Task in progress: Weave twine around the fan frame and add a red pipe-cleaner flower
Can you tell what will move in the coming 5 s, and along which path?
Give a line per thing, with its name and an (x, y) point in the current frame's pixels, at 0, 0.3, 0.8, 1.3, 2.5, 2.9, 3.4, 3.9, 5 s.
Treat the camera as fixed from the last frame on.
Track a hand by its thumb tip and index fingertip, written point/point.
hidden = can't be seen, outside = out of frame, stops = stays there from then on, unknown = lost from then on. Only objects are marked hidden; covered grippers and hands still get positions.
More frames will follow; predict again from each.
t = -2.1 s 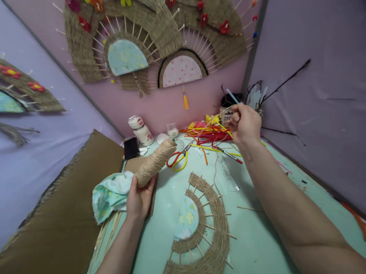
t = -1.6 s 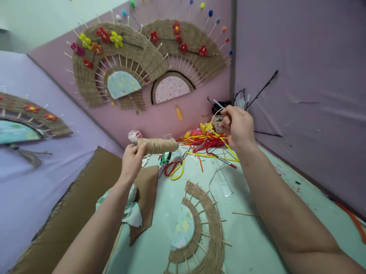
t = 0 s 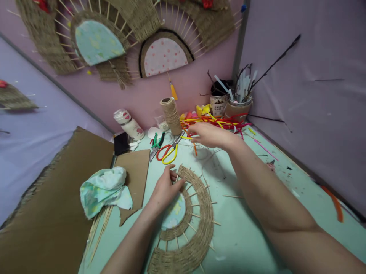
twine-woven fan frame: (186, 219) (183, 218) (170, 224) (169, 223) (169, 232) (169, 235) (167, 237) (174, 236) (179, 232)
strand of jute twine: (190, 140) (186, 158) (177, 169) (177, 170) (176, 173) stops
left hand: (184, 180)/(177, 167) (179, 182)/(179, 171) (163, 181)/(165, 173) (160, 180)/(163, 172) (167, 189)/(172, 179) (167, 191)/(174, 181) (166, 193)/(173, 183) (169, 195)/(178, 176) (176, 173)/(176, 178)
right hand: (192, 141)/(188, 136) (190, 156)/(186, 158) (173, 166)/(178, 171) (175, 168)/(181, 169) (174, 172)/(179, 172) (176, 172)/(180, 172) (175, 174)/(178, 175) (171, 174)/(176, 174) (176, 174)/(178, 175)

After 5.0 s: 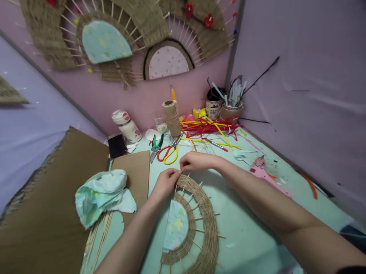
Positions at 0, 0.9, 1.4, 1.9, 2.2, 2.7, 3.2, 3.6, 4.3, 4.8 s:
twine-woven fan frame: (190, 227) (190, 228) (191, 228) (191, 231) (190, 235) (190, 231) stops
red and yellow scissors: (169, 151) (169, 151) (169, 151) (165, 164) (170, 159) (211, 204) (212, 207) (203, 201) (199, 192) (206, 174)
strand of jute twine: (181, 170) (186, 161) hidden hidden hidden (188, 165) (184, 166) (184, 163) (183, 161) (197, 151)
left hand: (183, 170)/(182, 176) (179, 171)/(178, 169) (179, 174)/(180, 170) (181, 175)/(182, 174) (181, 176)/(183, 175) (181, 173)/(180, 172) (176, 171)/(177, 170) stops
right hand: (183, 171)/(184, 172) (190, 161)/(190, 163) (159, 160)/(165, 156) (163, 156)/(167, 152) (168, 153)/(172, 152) (211, 205)/(215, 194) (206, 208)/(215, 204) (197, 202)/(209, 201) (192, 193)/(206, 194) (199, 175)/(210, 178)

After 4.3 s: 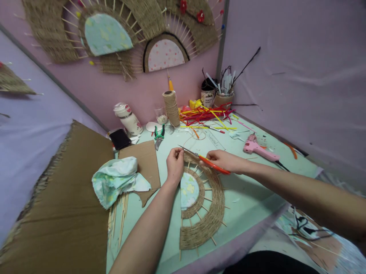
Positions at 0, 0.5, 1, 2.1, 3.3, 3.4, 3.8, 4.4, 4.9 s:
twine-woven fan frame: (200, 196) (199, 196) (198, 197) (198, 194) (198, 182) stops
red and yellow scissors: (206, 161) (209, 149) (206, 145) (210, 144) stops
pink hot glue gun: (257, 148) (257, 148) (257, 148) (230, 131) (203, 148) stops
strand of jute twine: (186, 145) (199, 134) stops
right hand: (200, 164)/(211, 165) (204, 150)/(213, 153) (212, 146)/(214, 145) (226, 135)/(228, 142) (203, 150)/(200, 161) stops

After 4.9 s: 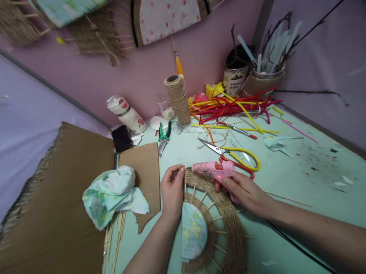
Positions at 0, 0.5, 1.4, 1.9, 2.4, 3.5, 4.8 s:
twine-woven fan frame: (209, 225) (210, 226) (209, 226) (210, 228) (210, 231) (210, 238) (211, 241)
pink hot glue gun: (218, 171) (218, 171) (220, 170) (225, 165) (298, 152) (314, 169) (314, 169)
right hand: (219, 178)/(218, 190) (219, 179)/(219, 190) (221, 178)/(219, 188) (225, 175)/(217, 179) (294, 156)/(311, 157) (192, 166)/(191, 169) (194, 171)/(196, 165)

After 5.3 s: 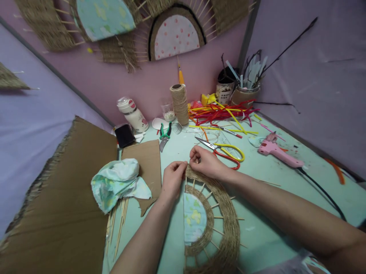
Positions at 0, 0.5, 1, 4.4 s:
right hand: (192, 163)/(191, 158) (193, 163)/(192, 159) (192, 163)/(193, 168) (193, 166)/(190, 168)

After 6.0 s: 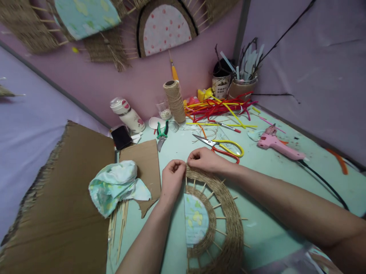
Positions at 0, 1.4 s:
twine-woven fan frame: (210, 219) (185, 152)
left hand: (185, 164)/(186, 165) (174, 157)/(174, 152)
right hand: (190, 163)/(189, 166) (210, 129)/(205, 133)

